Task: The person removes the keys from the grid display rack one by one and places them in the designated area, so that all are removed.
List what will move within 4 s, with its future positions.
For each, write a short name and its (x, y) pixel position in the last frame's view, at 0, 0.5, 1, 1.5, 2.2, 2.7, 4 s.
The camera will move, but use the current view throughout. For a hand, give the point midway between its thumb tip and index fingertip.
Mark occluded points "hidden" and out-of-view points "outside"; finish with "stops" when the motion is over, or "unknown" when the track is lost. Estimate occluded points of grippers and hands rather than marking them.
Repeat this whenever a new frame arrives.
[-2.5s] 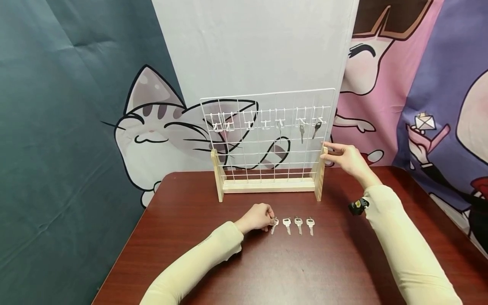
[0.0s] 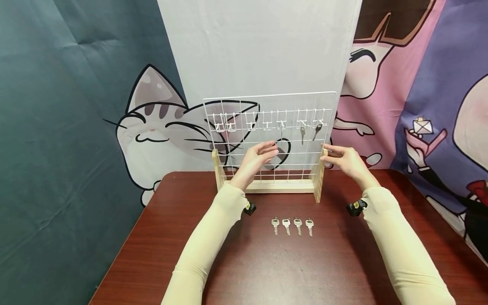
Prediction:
silver key: (281, 131) (281, 131) (284, 132) (284, 136) (286, 145) (273, 161) (263, 201)
left hand: (276, 146) (282, 136) (284, 131) (284, 130) (284, 141) (273, 157) (263, 198)

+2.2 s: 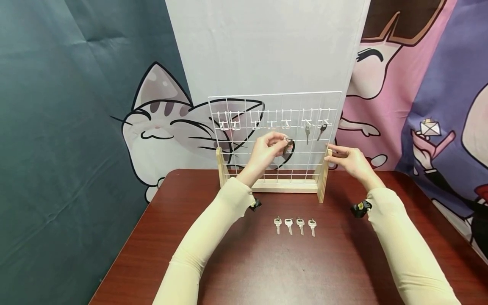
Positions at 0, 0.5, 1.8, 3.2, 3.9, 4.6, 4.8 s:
silver key: (290, 145) (277, 160) (267, 200) (268, 221) stops
left hand: (288, 140) (277, 156) (267, 197) (269, 216) (268, 219) stops

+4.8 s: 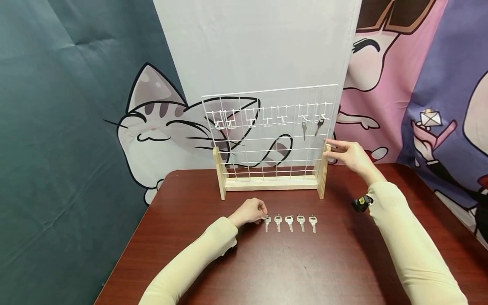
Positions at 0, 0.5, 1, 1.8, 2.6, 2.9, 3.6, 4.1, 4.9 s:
silver key: (304, 129) (304, 129) (304, 129) (304, 129) (304, 129) (305, 129) (306, 133) (310, 135) (289, 157)
left hand: (265, 218) (265, 217) (266, 214) (283, 158) (300, 137) (305, 132) (307, 130) (311, 132) (289, 155)

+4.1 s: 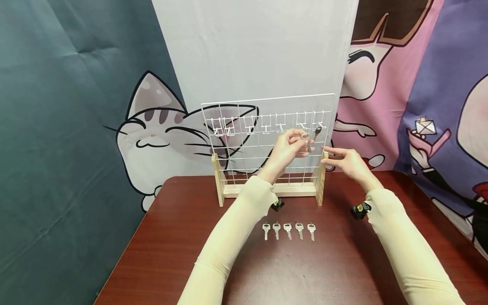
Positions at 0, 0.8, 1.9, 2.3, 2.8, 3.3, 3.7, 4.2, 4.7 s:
silver key: (307, 141) (287, 163) (256, 190) (254, 208) (255, 224) (254, 229) stops
left hand: (309, 138) (287, 161) (255, 190) (254, 208) (255, 223) stops

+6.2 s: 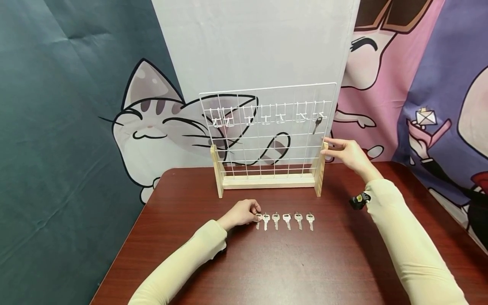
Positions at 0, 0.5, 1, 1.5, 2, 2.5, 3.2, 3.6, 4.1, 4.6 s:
silver key: (317, 124) (317, 124) (317, 124) (317, 124) (317, 124) (317, 124) (317, 124) (319, 123) (323, 133) (326, 137)
left hand: (259, 218) (257, 217) (256, 216) (255, 208) (267, 186) (281, 164) (312, 133) (320, 125) (327, 127) (329, 133)

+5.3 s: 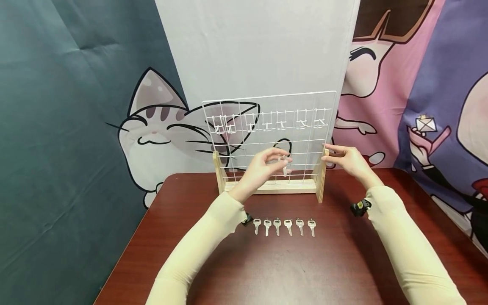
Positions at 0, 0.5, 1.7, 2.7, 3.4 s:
silver key: (287, 167) (259, 184) (243, 218) (244, 224) (246, 221)
left hand: (289, 158) (261, 183) (244, 214) stops

